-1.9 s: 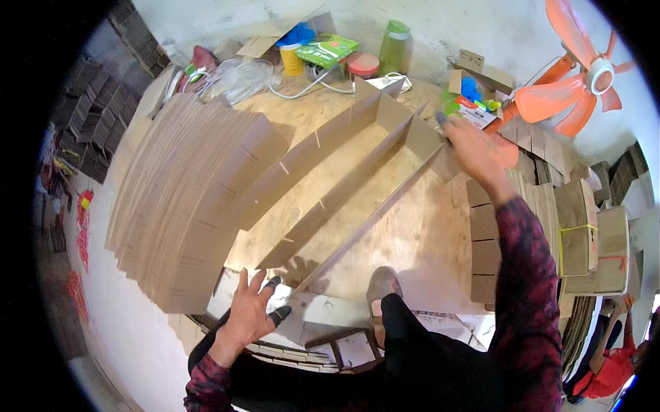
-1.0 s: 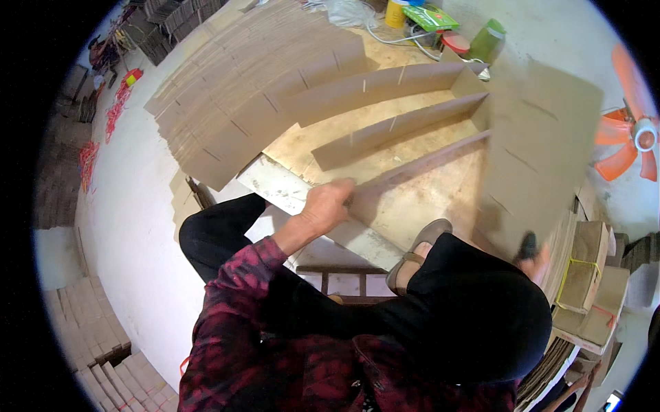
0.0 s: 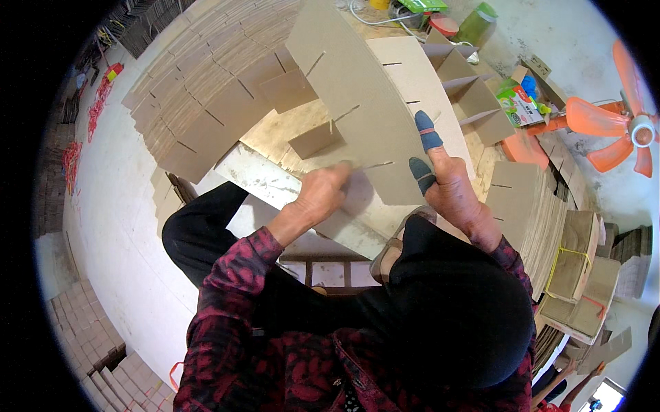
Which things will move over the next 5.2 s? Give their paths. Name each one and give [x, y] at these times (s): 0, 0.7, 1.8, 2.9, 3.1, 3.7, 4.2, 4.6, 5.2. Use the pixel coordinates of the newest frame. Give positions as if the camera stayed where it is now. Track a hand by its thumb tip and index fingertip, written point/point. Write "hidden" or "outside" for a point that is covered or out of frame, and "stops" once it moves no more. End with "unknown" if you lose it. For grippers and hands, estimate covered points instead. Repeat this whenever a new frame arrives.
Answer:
cardboard divider grid: [322, 139] [364, 98] [367, 100] [370, 123] [378, 123] [339, 152] [329, 163] [329, 161] [384, 141]
short slotted cardboard strip: [356, 108] [338, 109] [334, 112] [326, 136] [343, 147] [284, 164] [283, 168] [283, 167] [291, 173]
short slotted cardboard strip: [423, 93] [423, 93] [423, 93] [423, 93] [428, 127] [412, 117] [364, 128] [337, 133] [359, 158]
left hand: [340, 180]/[341, 176] [307, 155]/[310, 147] [280, 107]/[283, 100] [270, 104]/[269, 89] [316, 127]/[328, 110] [334, 204]/[334, 197] [344, 205]/[342, 200] [348, 208]/[347, 198] [330, 203]/[334, 193]
right hand: [420, 170]/[420, 118] [403, 178]/[395, 127] [388, 192]/[380, 168] [394, 175]/[385, 165] [477, 135]/[482, 124] [460, 156]/[463, 128] [419, 145]/[406, 105] [404, 149]/[379, 118] [406, 189]/[401, 175]

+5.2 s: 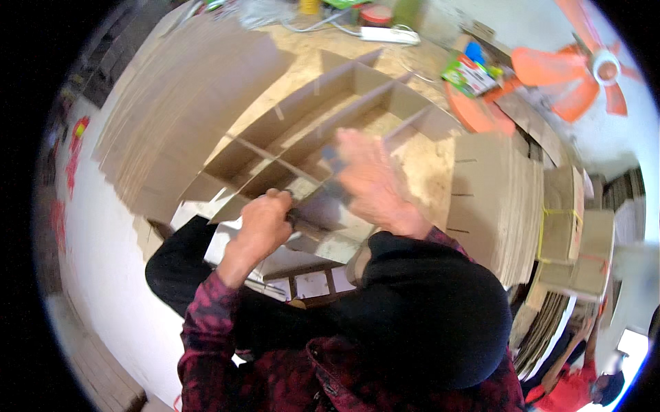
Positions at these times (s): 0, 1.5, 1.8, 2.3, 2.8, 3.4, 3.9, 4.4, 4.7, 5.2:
cardboard divider grid: [320, 144] [285, 170] [278, 176] [277, 177] [282, 173] [303, 153] [325, 152] [299, 167] stops
short slotted cardboard strip: [239, 196] [231, 217] [231, 219] [231, 220] [227, 212] [228, 214] [227, 219] [232, 215] [227, 214] [226, 215]
short slotted cardboard strip: [289, 168] [261, 182] [260, 179] [263, 180] [264, 181] [255, 187] [255, 186] [257, 190] stops
short slotted cardboard strip: [480, 201] [325, 117] [302, 123] [295, 129] [297, 155] [295, 154] [295, 151] [296, 158] stops
short slotted cardboard strip: hidden hidden [311, 79] [311, 79] [311, 79] [398, 108] [498, 191] [391, 92] [341, 86] [323, 123]
left hand: [282, 217]/[284, 206] [308, 209]/[308, 201] [313, 209]/[313, 200] [315, 210]/[316, 202] [316, 213]/[316, 201] [348, 187]/[350, 177] [349, 180]/[347, 174] [351, 190]/[351, 181] stops
right hand: [353, 186]/[345, 174] [398, 119]/[390, 83] [367, 118]/[351, 83] [357, 123]/[334, 100] [345, 177]/[338, 171] [433, 106]/[442, 97] [520, 201]/[521, 200] [434, 106]/[423, 76] [407, 97]/[386, 71] [373, 157]/[367, 149]

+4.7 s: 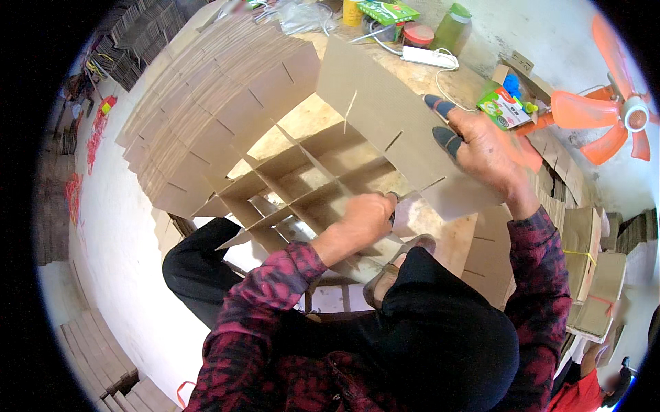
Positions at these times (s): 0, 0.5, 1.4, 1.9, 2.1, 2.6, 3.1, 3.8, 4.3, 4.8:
cardboard divider grid: [328, 187] [332, 184] [391, 217] [108, 200] [130, 269] hidden hidden hidden hidden hidden
short slotted cardboard strip: [397, 132] [367, 156] hidden hidden hidden hidden hidden hidden hidden hidden
short slotted cardboard strip: hidden hidden hidden hidden hidden [366, 64] [314, 32] [342, 49] [368, 62] [361, 82]
long slotted cardboard strip: hidden hidden hidden hidden hidden [233, 129] [265, 102] [278, 133] [308, 142] [311, 172]
left hand: [384, 219]/[386, 209] [384, 217]/[387, 208] [309, 214]/[314, 208] [114, 275]/[92, 268] [145, 313]/[133, 308] [194, 141]/[195, 122] [254, 87]/[250, 78] [306, 109]/[312, 103] [341, 120]/[347, 110] [352, 142]/[357, 134]
right hand: [451, 137]/[432, 107] [407, 186]/[402, 177] [476, 271]/[488, 262] [499, 274]/[517, 261] [496, 262]/[513, 247] [414, 113]/[425, 72] [346, 77]/[350, 31] [372, 102]/[369, 53] [395, 122]/[393, 78] [387, 129]/[387, 101]

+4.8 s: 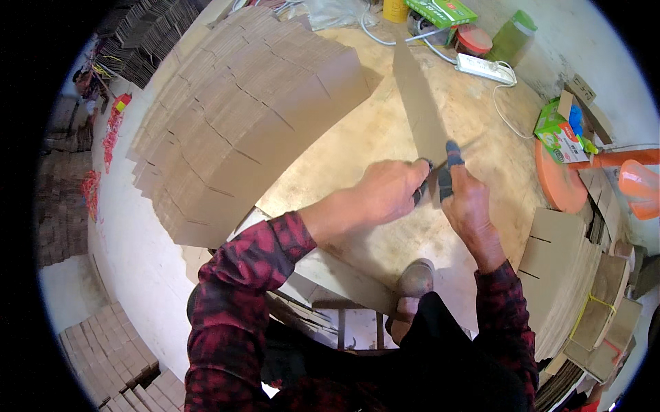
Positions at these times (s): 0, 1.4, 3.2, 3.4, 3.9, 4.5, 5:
short slotted cardboard strip: [421, 113] [431, 119] [447, 141] [449, 143] [431, 146] [511, 136] [511, 136]
long slotted cardboard strip: [356, 221] [381, 235] [398, 255] [402, 257] [394, 268] [456, 244] [455, 232]
long slotted cardboard strip: [273, 144] [335, 179] [395, 251] [406, 246] [415, 254] [384, 344] [384, 344]
long slotted cardboard strip: hidden [280, 137] [327, 158] [331, 157] [322, 161] [365, 139] [365, 139]
short slotted cardboard strip: hidden hidden hidden hidden [541, 267] [541, 267] [578, 257]
left hand: [407, 191]/[412, 179] [384, 151]/[394, 140] [343, 148]/[349, 140] [355, 138]/[361, 132] [373, 184]/[383, 171] [340, 304]/[342, 279] [355, 296]/[357, 287]
right hand: [448, 177]/[453, 145] [458, 190]/[463, 136] [474, 201]/[467, 160] [473, 204]/[464, 164] [457, 191]/[450, 177] [548, 272]/[560, 257] [562, 323]/[562, 322]

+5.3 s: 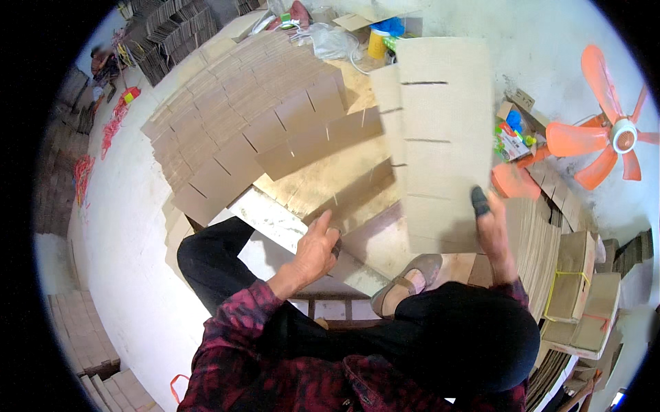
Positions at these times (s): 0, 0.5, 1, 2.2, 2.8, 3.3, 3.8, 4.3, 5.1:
short slotted cardboard strip: [452, 126] [452, 126] [452, 126] [452, 126] [452, 126] [452, 126] [435, 133] [416, 141] [426, 152]
long slotted cardboard strip: [373, 227] [375, 234] [366, 245] [360, 235] [360, 235] [397, 220] [373, 237] [364, 240] [403, 221]
long slotted cardboard strip: [361, 196] [361, 196] [361, 196] [361, 196] [361, 196] [361, 196] [344, 205] [322, 224] [353, 206]
long slotted cardboard strip: [325, 142] [325, 142] [325, 142] [350, 147] [340, 147] [340, 151] [312, 177] [288, 195] [320, 177]
short slotted cardboard strip: [445, 144] [412, 142] [354, 168] [331, 171] [332, 183] [327, 181] [288, 224] [292, 229] [291, 231]
short slotted cardboard strip: [388, 118] [359, 123] [404, 156] [404, 156] [404, 156] [408, 159] [404, 169] [330, 198] [319, 217]
left hand: [332, 244]/[333, 237] [336, 250]/[337, 245] [343, 251]/[342, 245] [289, 173]/[292, 169] [292, 176]/[294, 166] [368, 222]/[374, 206] [333, 256]/[332, 247] [338, 258]/[339, 249] [334, 258]/[339, 247]
right hand: [479, 195]/[473, 199] [449, 179]/[449, 157] [413, 211]/[405, 175] [394, 228]/[378, 190] [380, 229]/[359, 199] [446, 163]/[447, 149] [446, 157]/[442, 148] [388, 172]/[370, 157] [359, 224]/[348, 216]

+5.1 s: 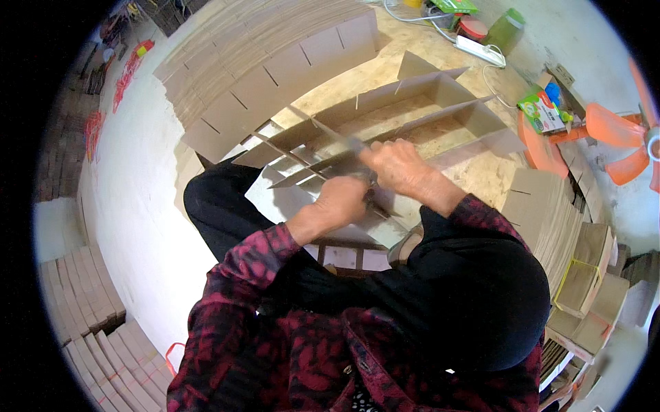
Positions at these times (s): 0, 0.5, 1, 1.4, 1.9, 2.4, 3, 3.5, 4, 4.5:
short slotted cardboard strip: [462, 101] [505, 132] [432, 65] [434, 66] [457, 104] [517, 132] [492, 121] [471, 104] stops
long slotted cardboard strip: [433, 167] [427, 178] [415, 183] [409, 182] [407, 185] [445, 176] [442, 179] stops
long slotted cardboard strip: [382, 142] [441, 140] [384, 136] [366, 131] [367, 134] [469, 136] [439, 134] [421, 126] [408, 121] [407, 120]
long slotted cardboard strip: [345, 111] [380, 99] [344, 106] [338, 108] [337, 107] [401, 98] [384, 98] [370, 100] stops
short slotted cardboard strip: [309, 168] [300, 164] [295, 162] [302, 163] [300, 165] [305, 160] [296, 162] stops
short slotted cardboard strip: [345, 144] [349, 143] [339, 141] [341, 141] [341, 141] [361, 139] [345, 145] [337, 144] stops
short slotted cardboard strip: [528, 211] [525, 227] [480, 109] [413, 99] [391, 122] [421, 129] [396, 127] [387, 125] stops
short slotted cardboard strip: hidden hidden hidden hidden [531, 195] [530, 227] [554, 191] [513, 124] [459, 96] [431, 115]
left hand: [354, 200]/[360, 189] [372, 187]/[377, 173] [377, 191]/[381, 182] [383, 194]/[387, 182] [382, 196]/[388, 183] [398, 177]/[404, 168] [416, 179]/[417, 174] [414, 181]/[418, 174] [417, 183]/[422, 174] [418, 181]/[423, 174]
right hand: [386, 164]/[374, 155] [535, 268]/[549, 257] [516, 181]/[527, 159] [469, 136]/[462, 100] [431, 164]/[421, 142] [525, 249]/[535, 241] [567, 232]/[566, 244] [541, 177]/[550, 158] [500, 125]/[492, 98] [454, 160]/[448, 149]

